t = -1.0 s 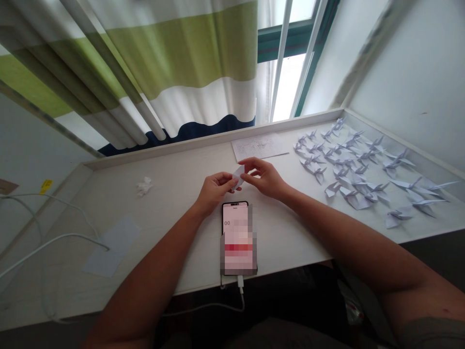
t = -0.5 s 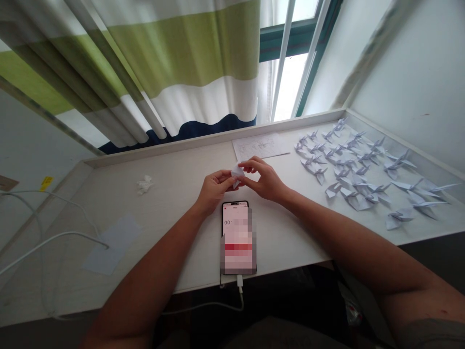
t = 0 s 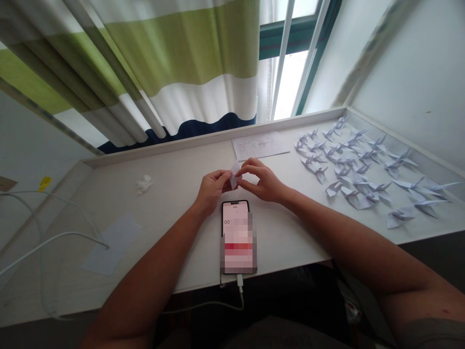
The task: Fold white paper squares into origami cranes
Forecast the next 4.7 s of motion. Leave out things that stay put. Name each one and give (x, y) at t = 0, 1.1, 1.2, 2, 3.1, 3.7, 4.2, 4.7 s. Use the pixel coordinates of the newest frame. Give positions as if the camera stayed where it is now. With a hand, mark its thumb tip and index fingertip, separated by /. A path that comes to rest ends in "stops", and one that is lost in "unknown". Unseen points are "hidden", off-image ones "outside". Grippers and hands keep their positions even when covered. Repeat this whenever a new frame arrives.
left hand: (237, 170)/(235, 175) (240, 179)/(237, 177) (237, 182)/(236, 177) (242, 177)/(239, 175) stops
right hand: (237, 181)/(237, 181) (237, 179)/(238, 176) (239, 179)/(236, 174) (238, 177)/(233, 175) (236, 178)/(239, 176) (239, 176)/(236, 176) (240, 171)/(238, 178) (237, 174)/(241, 176)

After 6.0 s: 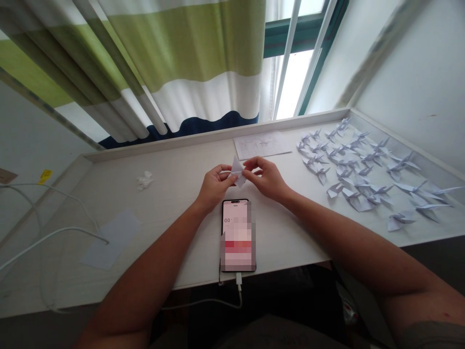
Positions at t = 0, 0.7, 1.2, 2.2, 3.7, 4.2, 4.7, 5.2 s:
left hand: (243, 176)/(236, 171) (243, 175)/(240, 177) (237, 175)/(236, 175) (236, 180)/(235, 183) (241, 175)/(235, 181) (243, 176)/(240, 176) (244, 179)/(239, 170) (241, 169)/(238, 169)
right hand: (242, 171)/(244, 170) (241, 172)/(246, 174) (237, 187)/(232, 190) (234, 191)/(230, 193) (237, 189)/(239, 193) (239, 179)/(244, 183) (238, 180)/(243, 183) (236, 181)/(234, 173)

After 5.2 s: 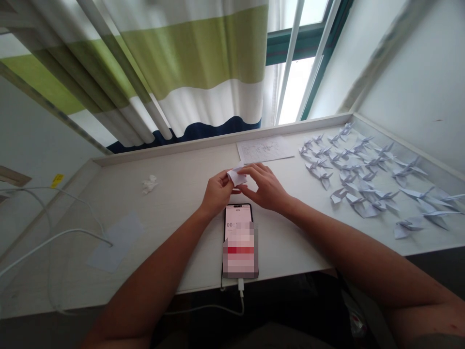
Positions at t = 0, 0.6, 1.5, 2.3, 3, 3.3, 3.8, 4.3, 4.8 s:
partly folded white origami paper: (238, 177) (242, 176) (242, 182) (241, 187) (238, 193) (237, 192) (238, 193) (239, 191) (240, 184)
left hand: (244, 174)/(241, 174) (247, 178)/(244, 182) (248, 181)/(244, 184) (248, 181)/(246, 185) (246, 187)/(244, 191) (243, 185)/(243, 189) (246, 189)/(247, 188) (249, 194)/(247, 188) (249, 187)/(238, 180)
right hand: (239, 185)/(236, 178) (242, 181)/(242, 169) (248, 176)/(245, 174) (252, 174)/(249, 172) (250, 186)/(247, 189) (248, 186)/(241, 187) (242, 187)/(240, 183) (241, 186)/(242, 183) (247, 172)/(246, 167)

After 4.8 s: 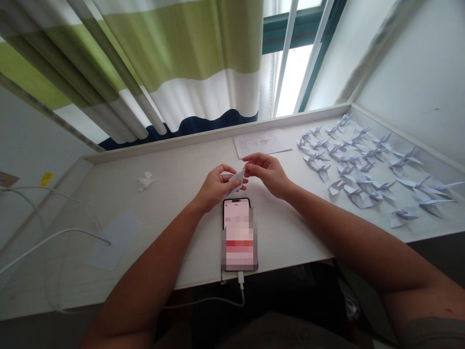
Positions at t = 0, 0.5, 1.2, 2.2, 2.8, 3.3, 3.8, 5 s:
left hand: (246, 181)/(235, 175) (249, 179)/(237, 176) (248, 179)/(244, 183) (247, 172)/(245, 175) (248, 174)/(245, 176) (256, 183)/(249, 182) (251, 179)/(248, 182) (248, 175)/(247, 182)
right hand: (244, 166)/(243, 161) (239, 172)/(241, 179) (238, 172)/(244, 178) (240, 169)/(240, 176) (241, 170)/(240, 176) (239, 171)/(241, 177) (240, 169)/(240, 177) (250, 155)/(247, 175)

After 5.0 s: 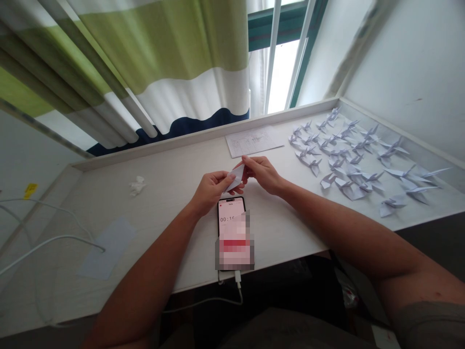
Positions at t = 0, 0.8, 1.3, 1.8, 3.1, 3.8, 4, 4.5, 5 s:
left hand: (239, 174)/(240, 181) (240, 175)/(238, 181) (238, 174)/(237, 181) (239, 178)/(238, 183) (235, 177)/(233, 181) (232, 183)/(236, 185) stops
right hand: (241, 154)/(240, 174) (235, 163)/(237, 170) (241, 153)/(240, 172) (235, 165)/(236, 176) (232, 167)/(238, 172) (237, 185)/(235, 187) (236, 183)/(235, 187) (236, 180)/(239, 182) (237, 180)/(239, 182)

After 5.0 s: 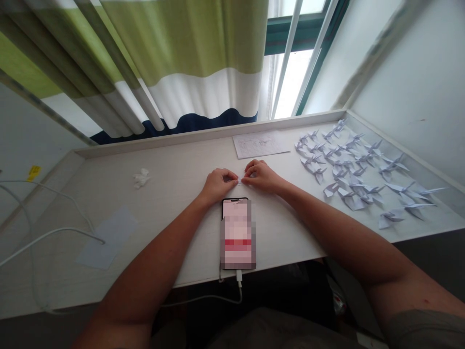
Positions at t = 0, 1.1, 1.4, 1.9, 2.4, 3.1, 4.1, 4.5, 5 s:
partly folded white origami paper: (240, 180) (239, 177) (239, 169) (237, 171) (234, 172) (236, 174) (240, 179) (241, 179) (245, 179)
left hand: (238, 181)/(239, 182) (237, 180)/(234, 177) (242, 177)/(235, 166) (244, 177)/(239, 174) (242, 173)/(237, 169) (240, 174)/(235, 169) (244, 172)/(239, 173) (236, 178)/(242, 177) (236, 183)/(243, 183)
right hand: (242, 181)/(244, 183) (242, 178)/(241, 171) (240, 172)/(242, 156) (239, 173)/(236, 168) (240, 173)/(237, 169) (241, 172)/(238, 172) (237, 175)/(243, 180) (243, 175)/(246, 178) (251, 175)/(243, 179)

